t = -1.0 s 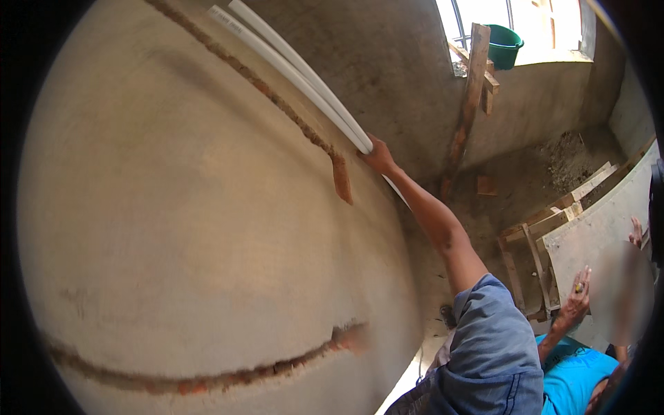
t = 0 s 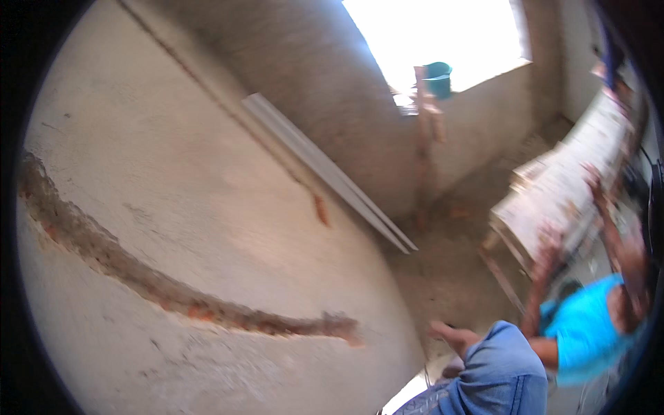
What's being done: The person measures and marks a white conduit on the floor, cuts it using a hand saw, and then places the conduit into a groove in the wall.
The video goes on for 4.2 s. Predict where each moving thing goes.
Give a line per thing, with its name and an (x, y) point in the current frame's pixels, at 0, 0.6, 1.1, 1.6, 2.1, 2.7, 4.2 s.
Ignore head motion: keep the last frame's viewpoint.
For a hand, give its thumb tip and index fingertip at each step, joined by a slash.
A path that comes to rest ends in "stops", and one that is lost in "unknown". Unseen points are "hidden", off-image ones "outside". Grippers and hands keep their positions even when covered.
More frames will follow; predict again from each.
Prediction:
left hand: (382, 385)/(392, 383) (425, 406)/(426, 405) (487, 403)/(484, 400) (569, 394)/(567, 391) (578, 402)/(576, 402) unknown
right hand: (430, 330)/(428, 325) (500, 396)/(501, 391) (537, 414)/(542, 409) unknown

